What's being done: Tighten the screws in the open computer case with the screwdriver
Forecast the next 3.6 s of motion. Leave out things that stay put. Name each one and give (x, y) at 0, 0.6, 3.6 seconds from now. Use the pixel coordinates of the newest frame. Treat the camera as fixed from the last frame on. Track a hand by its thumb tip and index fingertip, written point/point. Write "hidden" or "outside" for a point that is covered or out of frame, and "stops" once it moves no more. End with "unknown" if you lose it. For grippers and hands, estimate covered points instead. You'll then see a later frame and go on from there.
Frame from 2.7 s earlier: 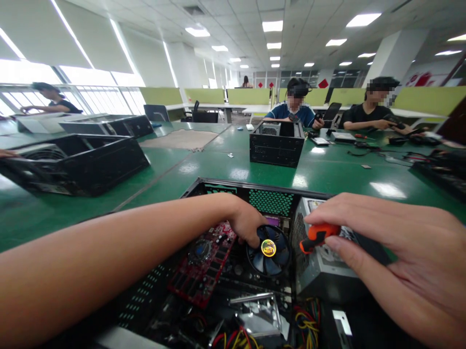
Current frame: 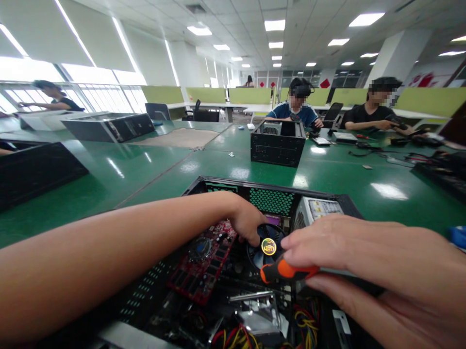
orange and black screwdriver: (288, 270) (297, 264) (321, 241)
right hand: (313, 273)/(283, 276) (314, 271)/(288, 280) (323, 252)/(296, 242)

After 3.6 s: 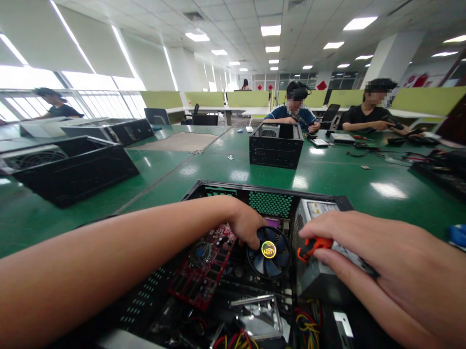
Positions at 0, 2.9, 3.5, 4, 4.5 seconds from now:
orange and black screwdriver: (317, 244) (291, 284) (293, 287) (290, 279) hidden
right hand: (320, 255)/(294, 245) (303, 290)/(283, 290) (300, 293)/(272, 286) (313, 276)/(299, 307) unknown

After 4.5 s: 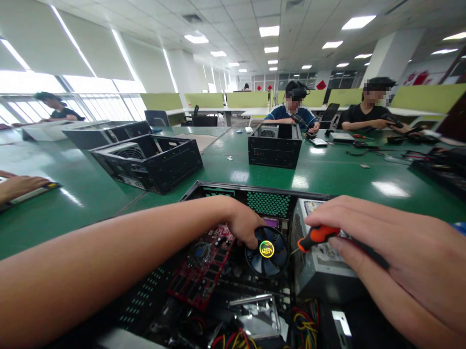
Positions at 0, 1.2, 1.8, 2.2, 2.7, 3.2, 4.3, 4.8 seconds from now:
orange and black screwdriver: hidden (308, 246) (309, 250) (310, 250) (299, 248) (278, 272) (286, 285) (296, 262)

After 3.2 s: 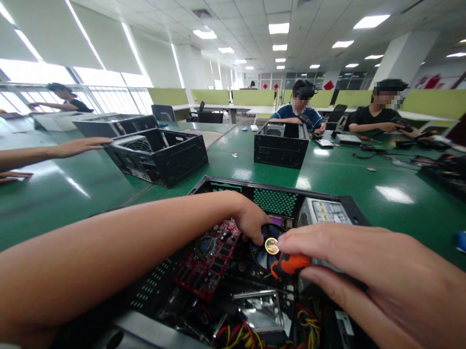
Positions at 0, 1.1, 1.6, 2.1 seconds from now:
orange and black screwdriver: (293, 263) (299, 276) (308, 255) (317, 236)
right hand: (303, 281)/(270, 265) (311, 274)/(293, 284) unknown

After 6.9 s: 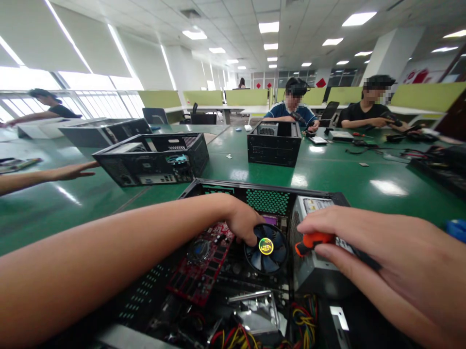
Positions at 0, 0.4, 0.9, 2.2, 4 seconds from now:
orange and black screwdriver: hidden (310, 236) (306, 235) (307, 242) (281, 276)

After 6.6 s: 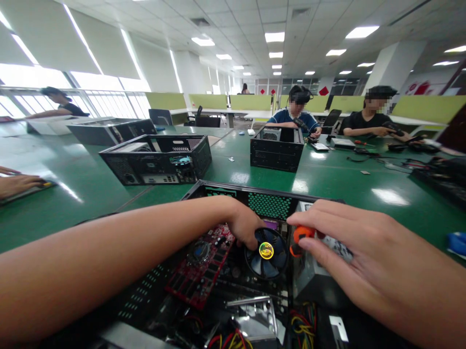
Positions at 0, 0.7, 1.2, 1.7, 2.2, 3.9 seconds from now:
orange and black screwdriver: (303, 237) (294, 262) (281, 268) (281, 268) (283, 276) (306, 232)
right hand: (305, 235)/(287, 237) (304, 263)/(274, 258) (300, 284)/(275, 289) (304, 277)/(264, 277) (296, 276)/(274, 279) (314, 231)/(290, 227)

